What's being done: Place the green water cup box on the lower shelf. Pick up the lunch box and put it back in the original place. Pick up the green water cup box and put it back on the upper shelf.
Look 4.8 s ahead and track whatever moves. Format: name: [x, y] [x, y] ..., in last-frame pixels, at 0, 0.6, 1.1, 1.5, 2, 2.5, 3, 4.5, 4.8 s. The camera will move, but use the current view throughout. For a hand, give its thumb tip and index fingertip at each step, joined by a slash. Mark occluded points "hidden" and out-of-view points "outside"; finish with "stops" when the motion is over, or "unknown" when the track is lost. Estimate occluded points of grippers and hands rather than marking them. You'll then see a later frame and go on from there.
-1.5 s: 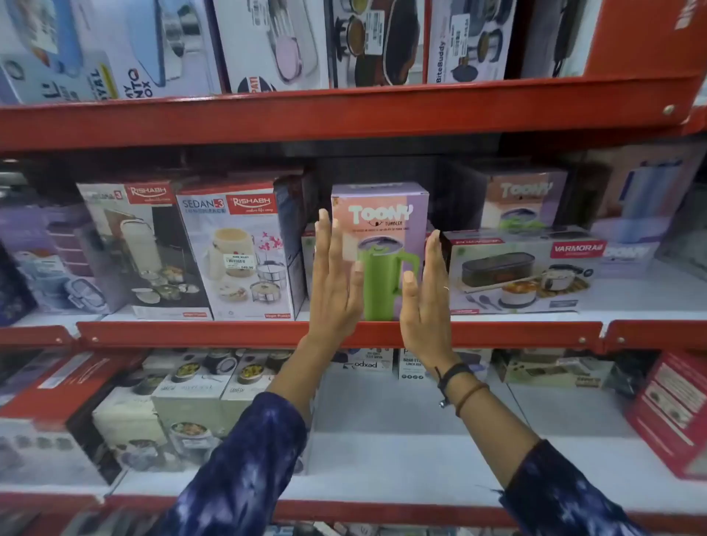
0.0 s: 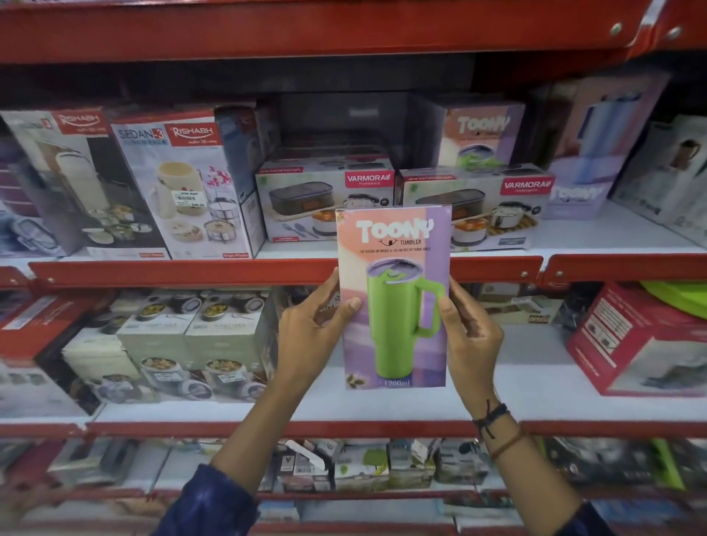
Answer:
purple Toony green tumbler box: [393, 297] [407, 341] [415, 356] stops
white Varmora lunch box carton: [475, 210] [475, 210] [475, 210] [475, 210] [481, 204] [429, 240] [384, 219] [320, 218] [320, 218]
left hand: [357, 300]/[335, 265] [375, 366]/[366, 340] [383, 376]/[380, 348] [414, 267]/[401, 242] [412, 215]/[400, 189] [343, 245]/[332, 217] [311, 241]/[276, 203] [381, 361]/[367, 338] [388, 372]/[387, 348]
right hand: [446, 297]/[450, 273] [439, 370]/[445, 345] [443, 373]/[447, 353] [516, 260]/[525, 242] [534, 221]/[562, 191] [506, 257]/[523, 226] [446, 236]/[482, 200] [464, 357]/[463, 347] [448, 373]/[453, 352]

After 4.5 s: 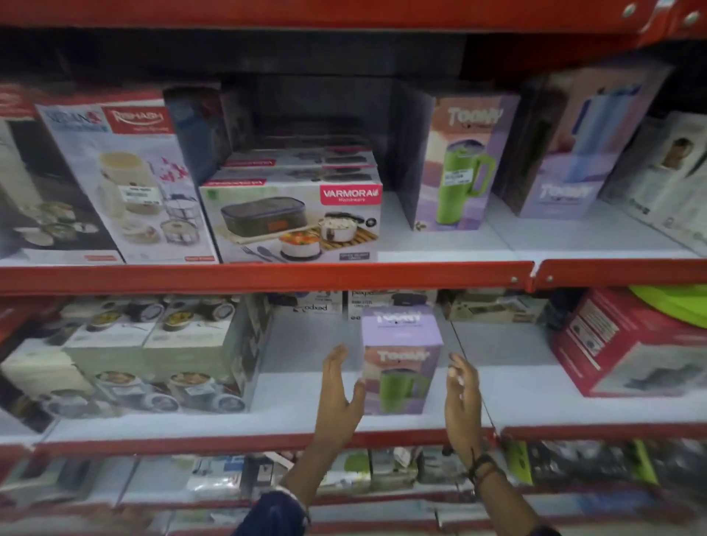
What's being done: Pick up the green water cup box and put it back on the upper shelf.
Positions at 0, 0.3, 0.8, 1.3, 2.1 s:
purple Toony green tumbler box: [399, 364] [404, 364] [408, 345] [447, 283] [484, 183]
left hand: [362, 374]/[347, 347] [369, 383]/[368, 357] [358, 342]/[355, 316] [390, 278]/[380, 247] [437, 209]/[444, 159]
right hand: [450, 368]/[449, 355] [433, 382]/[438, 359] [454, 334]/[461, 311] [496, 285]/[514, 253] [510, 193]/[544, 152]

